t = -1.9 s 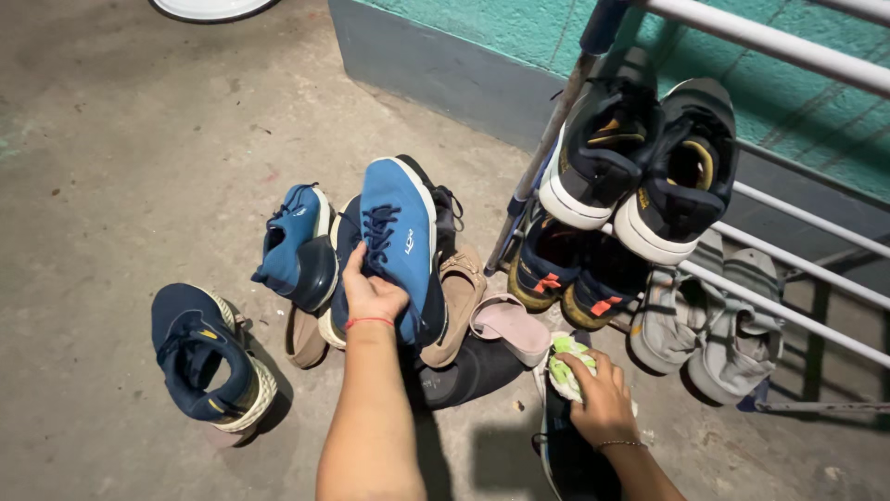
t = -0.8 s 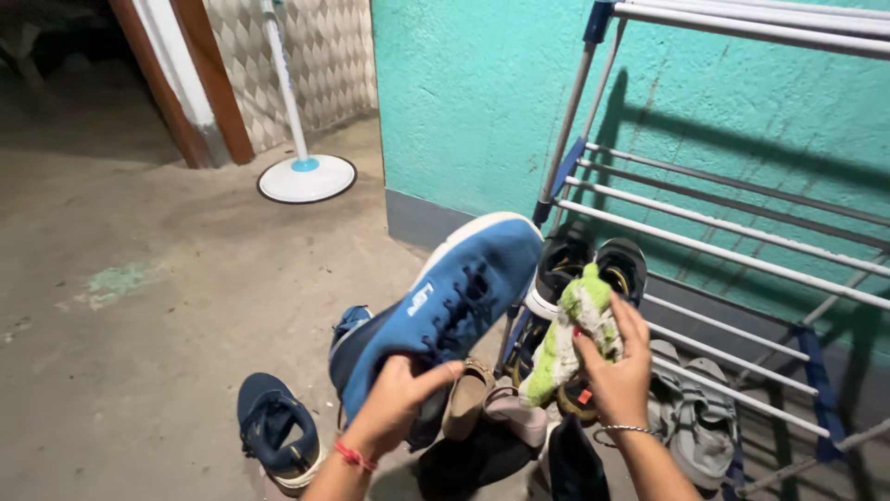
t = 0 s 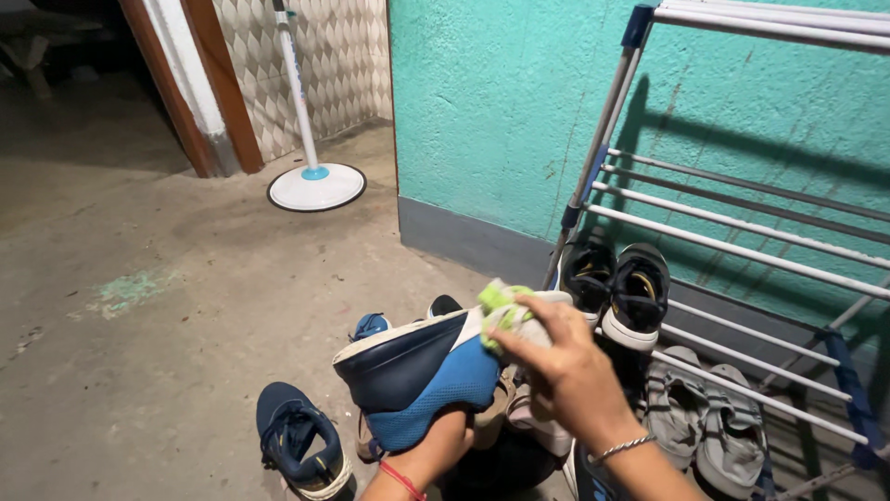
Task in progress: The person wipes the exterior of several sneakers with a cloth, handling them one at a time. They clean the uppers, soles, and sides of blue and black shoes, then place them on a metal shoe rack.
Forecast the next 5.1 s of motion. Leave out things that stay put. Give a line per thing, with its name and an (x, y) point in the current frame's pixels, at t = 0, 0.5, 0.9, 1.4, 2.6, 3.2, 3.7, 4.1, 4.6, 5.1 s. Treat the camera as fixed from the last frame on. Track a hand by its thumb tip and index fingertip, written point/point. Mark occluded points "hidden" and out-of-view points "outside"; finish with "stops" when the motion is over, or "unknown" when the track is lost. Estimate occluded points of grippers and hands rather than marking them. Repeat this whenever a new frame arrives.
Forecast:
green and white cloth: (509, 317) (497, 323) (496, 347) (516, 328) (464, 360) (498, 328) (496, 323) (484, 331) (486, 316) (507, 298)
left hand: (479, 410)/(475, 349) (478, 401)/(478, 346) (481, 398)/(474, 345) (480, 393)/(473, 348) (488, 425)/(487, 397) (478, 425)/(479, 403) (483, 430)/(494, 392) (467, 427)/(481, 395) (471, 427)/(483, 400) (463, 426)/(477, 406)
right hand: (531, 366)/(486, 329) (529, 391)/(483, 324) (520, 393)/(481, 362) (550, 371)/(499, 331) (483, 412)/(443, 386) (499, 368)/(470, 345) (498, 363)/(468, 342) (517, 362)/(468, 332) (520, 352)/(474, 333) (530, 329)/(491, 319)

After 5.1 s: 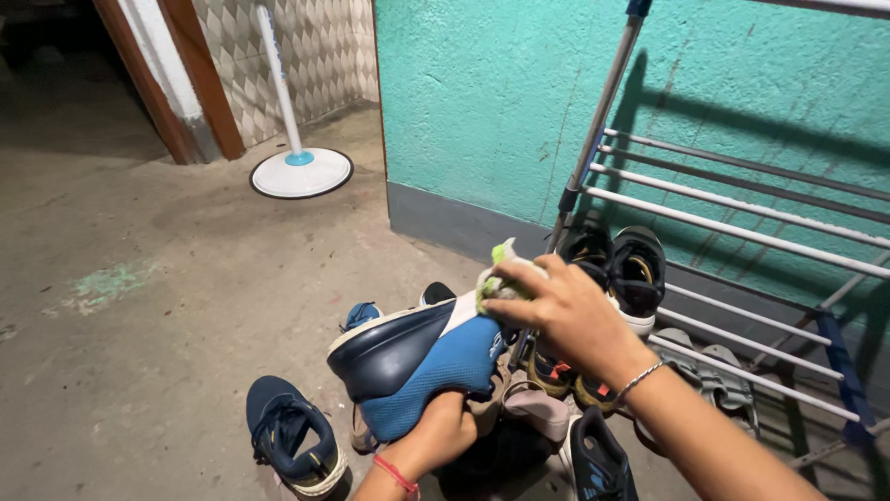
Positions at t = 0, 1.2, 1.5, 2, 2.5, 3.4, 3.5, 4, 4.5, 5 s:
blue sneaker with white sole: (442, 356) (457, 342) (459, 331) (447, 327) (445, 328) (445, 313) (449, 312) (451, 305) (435, 295) (429, 288)
green and white cloth: (506, 281) (493, 276) (567, 256) (545, 256) (519, 262) (497, 324) (511, 291) (511, 312) (486, 336) (488, 361)
left hand: (461, 411)/(475, 391) (480, 406)/(483, 358) (470, 409)/(477, 367) (467, 399)/(468, 355) (467, 396)/(469, 355) (448, 372)/(453, 334) (450, 372)/(456, 335) (448, 364)/(457, 339) (432, 346)/(438, 312) (423, 333)/(438, 317)
right hand: (529, 312)/(490, 303) (508, 321)/(472, 289) (571, 301)/(552, 243) (547, 294)/(529, 236) (530, 324)/(499, 260) (505, 349)/(475, 301) (518, 317)/(493, 272) (522, 337)/(486, 291) (496, 366)/(461, 323) (493, 387)/(467, 336)

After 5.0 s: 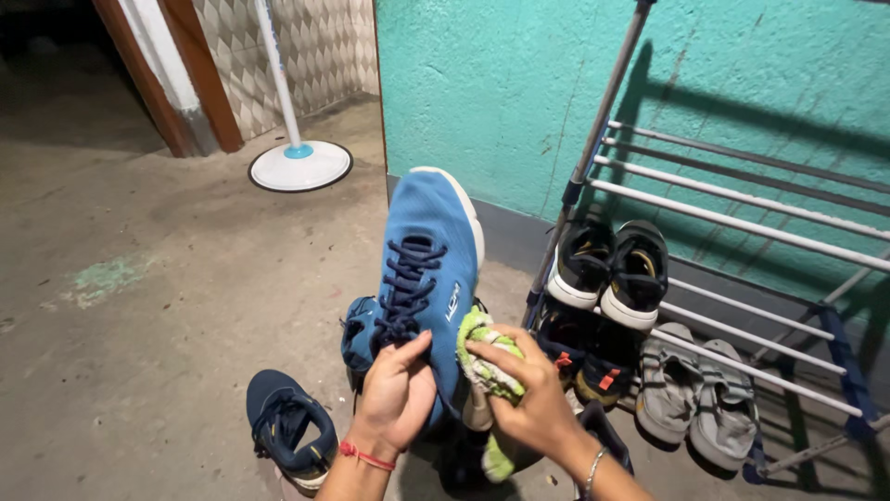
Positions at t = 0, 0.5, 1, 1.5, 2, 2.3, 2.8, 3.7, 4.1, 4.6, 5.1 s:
blue sneaker with white sole: (428, 285) (425, 287) (440, 303) (443, 292) (424, 292) (447, 302) (445, 289) (452, 301) (433, 299) (424, 302) (411, 308)
green and white cloth: (489, 359) (469, 341) (455, 302) (434, 315) (457, 340) (503, 218) (525, 246) (537, 230) (518, 301) (494, 330) (451, 320)
left hand: (423, 331)/(438, 314) (436, 364)/(445, 326) (455, 374)/(466, 347) (454, 375)/(465, 343) (438, 343)/(449, 333) (458, 351)/(469, 342) (440, 348)/(448, 320) (447, 345)/(464, 333) (422, 329)/(440, 320) (419, 331)/(434, 325) (417, 330)/(435, 317)
right hand: (495, 385)/(468, 334) (490, 375)/(449, 333) (477, 345)/(430, 305) (476, 356)/(424, 324) (485, 376)/(441, 335) (508, 262)/(486, 208) (540, 268)/(509, 227) (547, 270)/(526, 215) (534, 342)/(497, 294) (505, 355)/(474, 309) (480, 370)/(430, 322)

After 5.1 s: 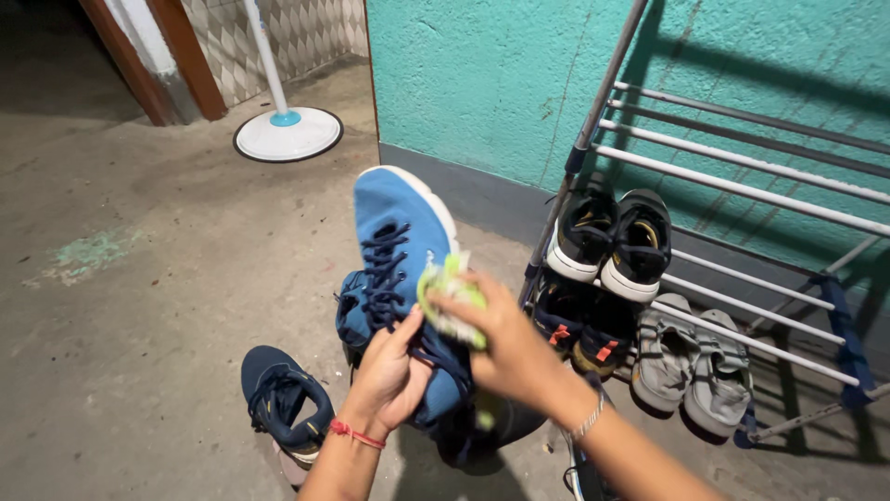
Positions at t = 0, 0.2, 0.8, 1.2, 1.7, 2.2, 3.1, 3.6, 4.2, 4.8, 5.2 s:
blue sneaker with white sole: (410, 285) (411, 284) (415, 283) (416, 291) (393, 277) (391, 268) (404, 293) (412, 278) (406, 276) (400, 272) (387, 284)
green and white cloth: (452, 299) (474, 271) (499, 256) (485, 296) (458, 307) (455, 303) (454, 314) (498, 243) (472, 264) (456, 262) (510, 306)
left hand: (416, 309)/(435, 295) (410, 303)/(435, 297) (441, 328)/(441, 291) (449, 336)/(445, 295) (425, 317)/(435, 300) (433, 351)/(415, 332) (414, 304)/(436, 295) (454, 317)/(466, 308) (450, 313)/(461, 299) (475, 349)/(457, 305) (448, 339)/(423, 293)
right hand: (483, 351)/(430, 301) (498, 317)/(451, 271) (523, 298)/(481, 247) (520, 329)/(463, 288) (493, 354)/(442, 307) (486, 353)/(437, 304) (469, 375)/(430, 340) (515, 299)/(482, 235) (495, 323)/(456, 262) (485, 306)/(443, 254) (520, 360)/(490, 315)

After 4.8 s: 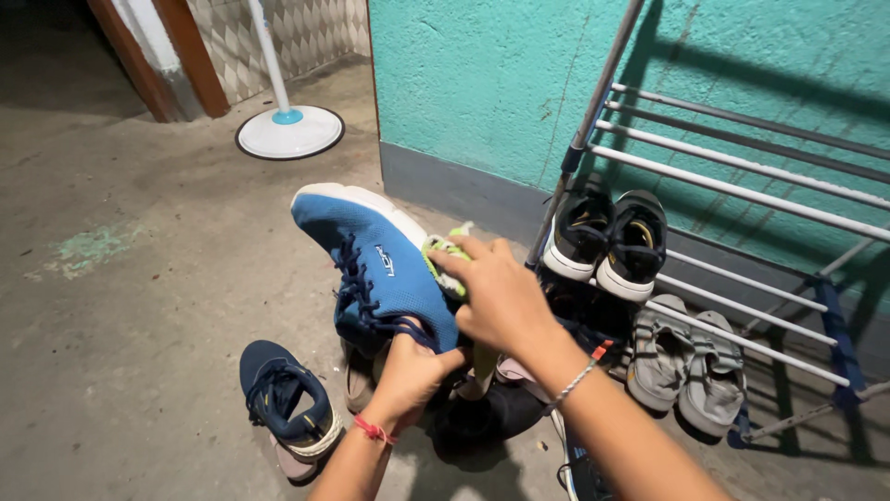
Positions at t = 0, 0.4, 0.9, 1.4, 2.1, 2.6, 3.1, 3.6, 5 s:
blue sneaker with white sole: (394, 271) (381, 283) (382, 284) (382, 289) (412, 293) (404, 282) (431, 296) (435, 286) (441, 300)
green and white cloth: (449, 262) (503, 306) (471, 319) (463, 313) (514, 276) (475, 318) (490, 323) (483, 285) (501, 300)
left hand: (467, 349)/(451, 305) (441, 339)/(417, 292) (428, 339)/(414, 309) (441, 342)/(421, 311) (427, 307)/(427, 300) (444, 307)/(443, 291) (410, 282)/(450, 274) (406, 284)/(458, 277) (464, 316)/(471, 321)
right hand: (478, 306)/(436, 253) (513, 359)/(482, 314) (491, 372)/(448, 317) (482, 369)/(442, 315) (518, 326)/(496, 261) (488, 355)/(460, 298) (495, 366)/(470, 305) (491, 338)/(463, 280) (498, 339)/(477, 318)

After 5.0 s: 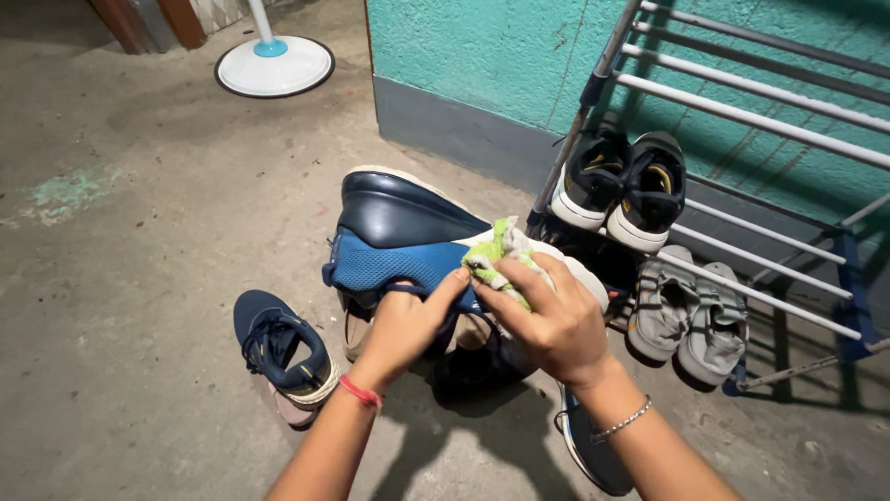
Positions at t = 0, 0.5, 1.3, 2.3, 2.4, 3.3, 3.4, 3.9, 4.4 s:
blue sneaker with white sole: (438, 257) (428, 259) (436, 256) (436, 254) (434, 250) (422, 249) (423, 248) (433, 249) (458, 253)
green and white cloth: (503, 259) (487, 229) (548, 234) (482, 233) (517, 225) (468, 242) (480, 242) (481, 246) (542, 213)
left hand: (463, 276)/(470, 280) (434, 274)/(455, 272) (432, 271)/(451, 269) (473, 311)/(476, 286) (464, 301)/(467, 283) (457, 294)/(454, 281) (447, 289)/(448, 274) (448, 291)/(448, 273) (459, 294)/(454, 287)
right hand: (500, 301)/(477, 278) (509, 296)/(461, 248) (557, 292)/(522, 253) (499, 311)/(459, 257) (530, 300)/(488, 245) (485, 320)/(447, 254) (490, 300)/(450, 254) (491, 314)/(455, 262) (546, 293)/(517, 226)

